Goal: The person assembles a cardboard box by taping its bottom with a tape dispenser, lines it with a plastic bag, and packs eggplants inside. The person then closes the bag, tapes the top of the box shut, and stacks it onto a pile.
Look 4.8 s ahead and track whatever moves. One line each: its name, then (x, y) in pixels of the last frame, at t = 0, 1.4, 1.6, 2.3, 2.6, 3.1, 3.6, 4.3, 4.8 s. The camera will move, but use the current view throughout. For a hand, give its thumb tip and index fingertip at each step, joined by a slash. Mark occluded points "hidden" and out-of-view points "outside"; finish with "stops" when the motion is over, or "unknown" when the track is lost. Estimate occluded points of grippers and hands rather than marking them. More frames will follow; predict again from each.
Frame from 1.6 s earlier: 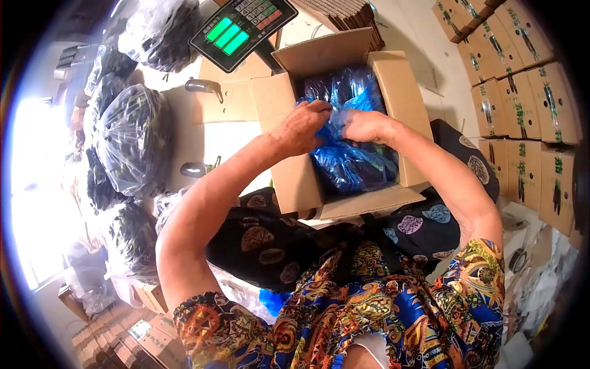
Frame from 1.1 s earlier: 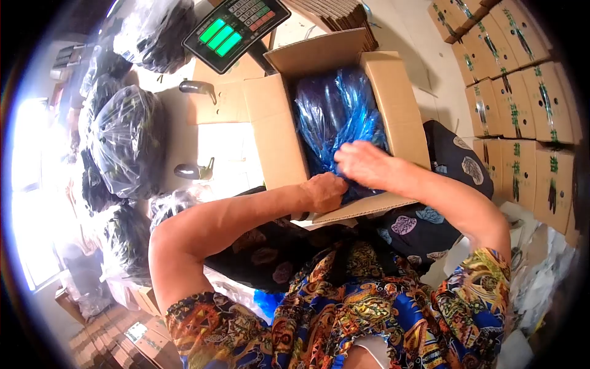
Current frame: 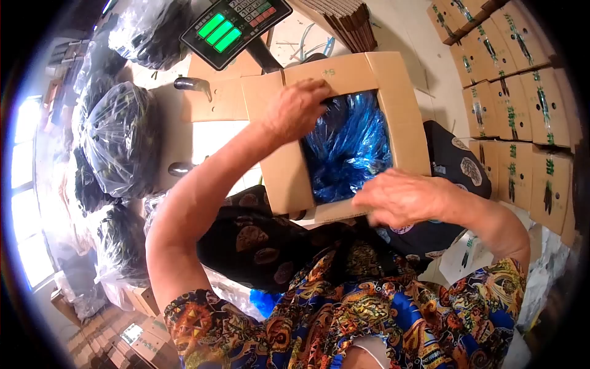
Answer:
cardboard box with green print: (336, 135) (322, 133) (339, 130) (339, 127) (340, 129) (338, 127) (331, 123) (337, 133) (337, 133)
yellow tape dispenser: hidden hidden hidden hidden (442, 162) (442, 162) (435, 178) (459, 103) (381, 87)
left hand: (320, 107)/(329, 90) (265, 94)/(268, 84) (318, 80)/(290, 58) (335, 83)/(320, 54) (339, 82)/(321, 53) (346, 77)/(328, 56) (334, 74)/(320, 52) (417, 61)/(402, 64) (350, 72)/(353, 81)
right hand: (371, 223)/(366, 206) (351, 117)/(375, 77) (351, 116)/(373, 79) (350, 111)/(357, 55) (349, 111)/(353, 50) (391, 95)/(392, 62) (441, 181)/(444, 171) (444, 131)/(461, 103) (388, 121)/(401, 75)

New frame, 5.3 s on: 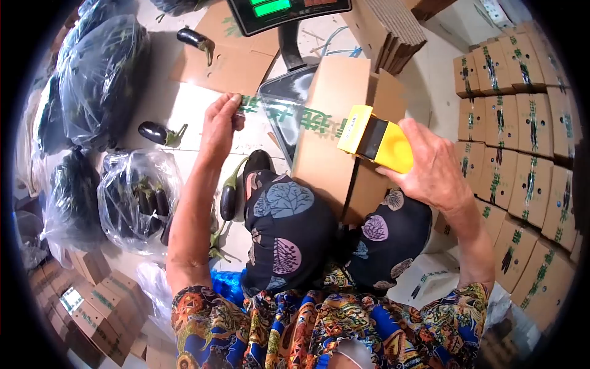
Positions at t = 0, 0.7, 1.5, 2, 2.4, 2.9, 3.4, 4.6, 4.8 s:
cardboard box with green print: (343, 138) (341, 139) (356, 140) (350, 147) (349, 146) (352, 138) (347, 140) (336, 125) (337, 125)
yellow tape dispenser: (375, 140) (356, 130) (373, 134) (373, 138) (408, 150) (406, 157) (405, 146) (389, 158) (390, 159)
left hand: (237, 93)/(243, 102) (299, 119)/(294, 119) (379, 91)/(380, 66) (395, 102)/(401, 95) (397, 102)/(405, 94) (296, 88)/(304, 89) (306, 103)/(323, 112) (289, 75)/(296, 88) (289, 78)/(302, 93)
right hand: (388, 165)/(404, 130) (376, 157)/(386, 125) (387, 159)/(397, 131) (396, 160)/(397, 130) (417, 173)/(426, 143) (399, 174)/(410, 149) (406, 171)/(424, 145) (385, 173)/(397, 152) (384, 175)/(397, 154)

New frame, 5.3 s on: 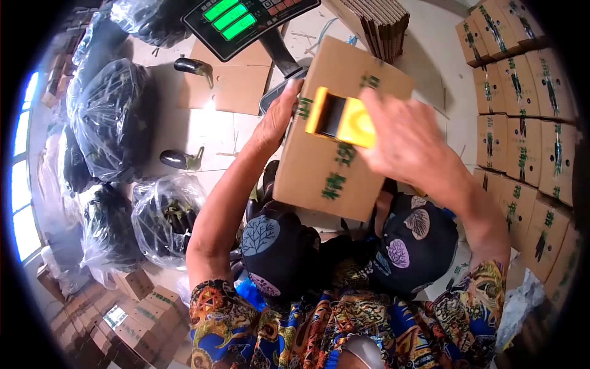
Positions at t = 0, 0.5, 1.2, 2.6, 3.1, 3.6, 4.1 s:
cardboard box with green print: (339, 129) (320, 122) (307, 126) (365, 160) (319, 137) (359, 138) (366, 144)
yellow tape dispenser: (341, 118) (389, 140) (416, 171) (425, 138) (409, 116) (451, 148) (396, 126)
left hand: (293, 81)/(304, 86) (298, 77)/(295, 81) (296, 75)/(290, 80) (291, 124)/(284, 121) (246, 121)/(259, 123) (284, 76)/(295, 81) (336, 91)/(357, 105)
right hand: (372, 142)/(374, 108) (404, 160)/(416, 135) (423, 187)/(434, 167) (425, 123)/(415, 121) (427, 108)/(409, 102) (461, 149)/(454, 125) (390, 167)/(415, 118)

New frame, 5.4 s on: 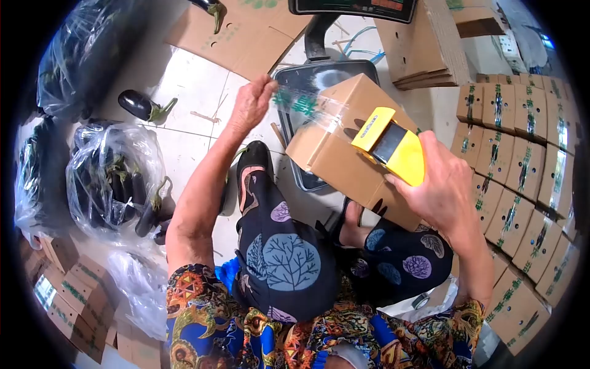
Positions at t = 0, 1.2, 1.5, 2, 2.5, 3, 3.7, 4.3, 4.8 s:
cardboard box with green print: (355, 152) (361, 162) (366, 150) (367, 154) (371, 156) (359, 150) (364, 158) (339, 150) (394, 145)
yellow tape dispenser: (391, 148) (389, 148) (409, 170) (418, 197) (393, 185) (384, 192) (396, 161) (429, 158) (429, 158)
left hand: (273, 84)/(272, 86) (374, 95)/(360, 74) (372, 97)/(360, 72) (369, 92)/(355, 67) (364, 94)/(351, 69) (348, 88)/(328, 66) (351, 94)/(334, 91) (310, 103)/(315, 108) (385, 88)/(383, 95)
right hand: (398, 175)/(421, 145) (399, 173)/(419, 142) (437, 207)/(456, 182) (434, 219)/(450, 206) (408, 204)/(423, 189) (408, 210)/(413, 200) (412, 176)/(423, 169) (390, 220)/(386, 214) (443, 213)/(432, 201)

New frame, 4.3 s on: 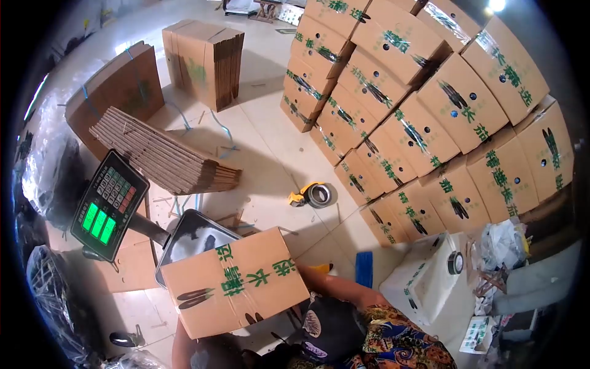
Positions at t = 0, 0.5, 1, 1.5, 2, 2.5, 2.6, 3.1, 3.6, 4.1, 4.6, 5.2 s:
cardboard box with green print: (235, 281) (246, 253) (291, 116) outside outside outside outside hidden hidden hidden hidden hidden
cardboard box with green print: hidden hidden hidden hidden hidden hidden hidden hidden hidden (172, 125) (233, 129) outside
left hand: (166, 293)/(180, 285) (164, 260)/(182, 251) (161, 139)/(194, 139) outside outside outside outside (334, 137)/(332, 132) (196, 194)/(196, 162) (194, 192)/(193, 157) (187, 233)/(188, 219) (67, 314)/(64, 248)
right hand: (317, 286)/(316, 281) (319, 256)/(308, 254) (402, 109)/(367, 108) (486, 6)/outside (430, 49)/(440, 30) (428, 52)/(429, 32) (427, 52)/(429, 32) (367, 84)/(370, 70) (185, 150)/(196, 145) (220, 130)/(223, 124) (300, 153)/(304, 146) (380, 366)/(391, 360)

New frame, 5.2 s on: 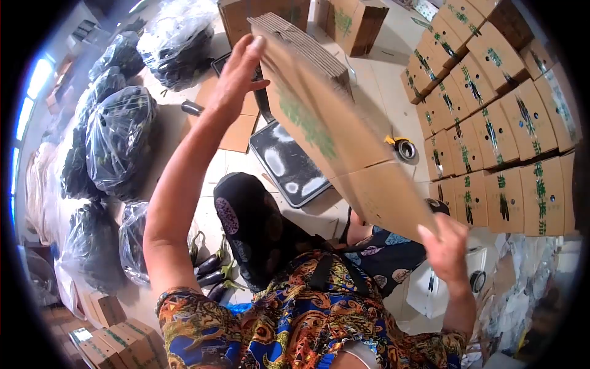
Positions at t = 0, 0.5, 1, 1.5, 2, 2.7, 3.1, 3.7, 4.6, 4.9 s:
cardboard box with green print: (341, 143) (324, 148) (315, 141) (327, 146) (322, 149) (316, 140) (311, 145) (313, 150) (317, 140) (320, 146)
left hand: (258, 42)/(252, 38) (284, 74)/(258, 60) (234, 100)/(231, 96) (276, 164)/(263, 149) (279, 129)/(274, 134) (270, 103)/(260, 96) (280, 109)/(276, 92) (270, 107)/(270, 101) (269, 96)/(272, 94) (277, 93)/(276, 92)
right hand: (423, 227)/(432, 227) (360, 163)/(353, 156) (355, 105)/(361, 109) (314, 92)/(324, 92) (347, 127)/(350, 119) (327, 129)/(322, 125) (341, 123)/(357, 115) (337, 128)/(351, 116) (368, 126)/(371, 107) (397, 164)/(398, 166)

